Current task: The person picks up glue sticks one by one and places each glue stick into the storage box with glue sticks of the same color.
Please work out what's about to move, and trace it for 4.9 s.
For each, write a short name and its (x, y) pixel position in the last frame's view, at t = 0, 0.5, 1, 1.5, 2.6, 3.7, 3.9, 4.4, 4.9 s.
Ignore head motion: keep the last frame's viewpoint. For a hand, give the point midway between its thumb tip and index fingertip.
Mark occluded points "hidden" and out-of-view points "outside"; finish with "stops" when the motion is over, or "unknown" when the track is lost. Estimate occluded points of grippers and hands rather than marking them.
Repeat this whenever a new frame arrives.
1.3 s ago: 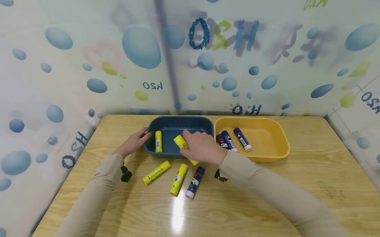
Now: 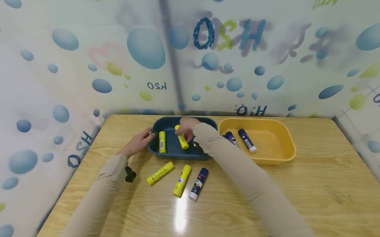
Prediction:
yellow glue stick: (182, 137) (177, 139) (175, 141) (169, 142) stops
right hand: (176, 134) (172, 134) (170, 138) (166, 135) (178, 146) (191, 181) (194, 185) (190, 186) (193, 186)

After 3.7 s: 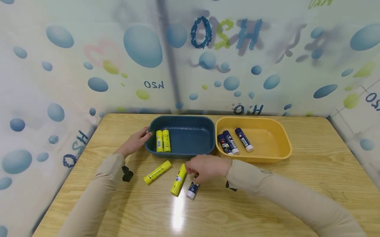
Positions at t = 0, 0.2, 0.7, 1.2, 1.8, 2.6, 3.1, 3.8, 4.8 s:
dark blue glue stick: (195, 186) (195, 186) (193, 186) (194, 185) (199, 186) (221, 175) (237, 164) (248, 151) (254, 143)
right hand: (189, 180) (191, 184) (187, 185) (190, 185) (196, 187) (219, 176) (234, 165) (245, 152) (251, 142)

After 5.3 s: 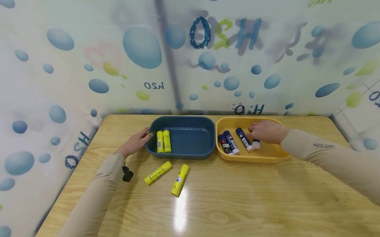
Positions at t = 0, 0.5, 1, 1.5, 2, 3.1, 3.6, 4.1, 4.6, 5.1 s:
dark blue glue stick: (256, 140) (248, 142) (247, 144) stops
right hand: (253, 139) (246, 141) (245, 144) (243, 143) (242, 135) (228, 154) (223, 164) (215, 175) (202, 180) (182, 179)

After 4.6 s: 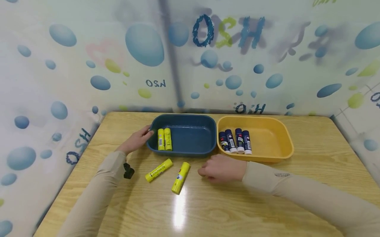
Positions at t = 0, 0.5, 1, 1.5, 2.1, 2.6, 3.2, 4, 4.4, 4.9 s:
yellow glue stick: (181, 178) (181, 178) (180, 180) (178, 182) (178, 183) (180, 183) (181, 182) (188, 175) (190, 170) (192, 163)
right hand: (203, 178) (183, 177) (177, 180) (173, 184) (172, 186) (175, 186) (176, 184) (183, 179) (186, 174) (190, 165)

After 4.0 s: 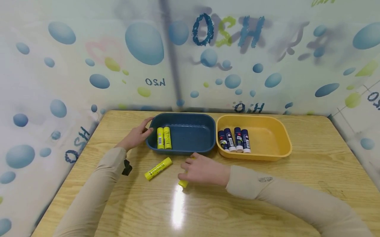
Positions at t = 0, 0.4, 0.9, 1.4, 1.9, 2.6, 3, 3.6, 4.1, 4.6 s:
yellow glue stick: (188, 173) (190, 169) (192, 161) (189, 149) (187, 139) (177, 140) (175, 142) (174, 142) (175, 139) (175, 139)
right hand: (182, 177) (186, 172) (189, 164) (186, 150) (184, 140) (176, 143) (173, 146) (169, 144) (165, 144) (160, 159)

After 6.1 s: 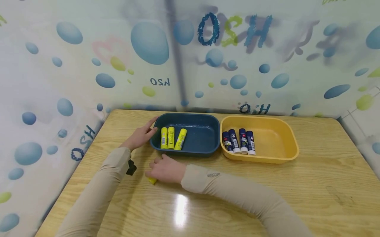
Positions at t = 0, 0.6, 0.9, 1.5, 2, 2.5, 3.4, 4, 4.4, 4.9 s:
yellow glue stick: (157, 174) (163, 182) (167, 184) (174, 179) (182, 163) (186, 152) (189, 141) stops
right hand: (148, 176) (157, 184) (161, 187) (170, 181) (179, 167) (181, 156) (184, 143) (184, 145) (183, 145) (181, 139)

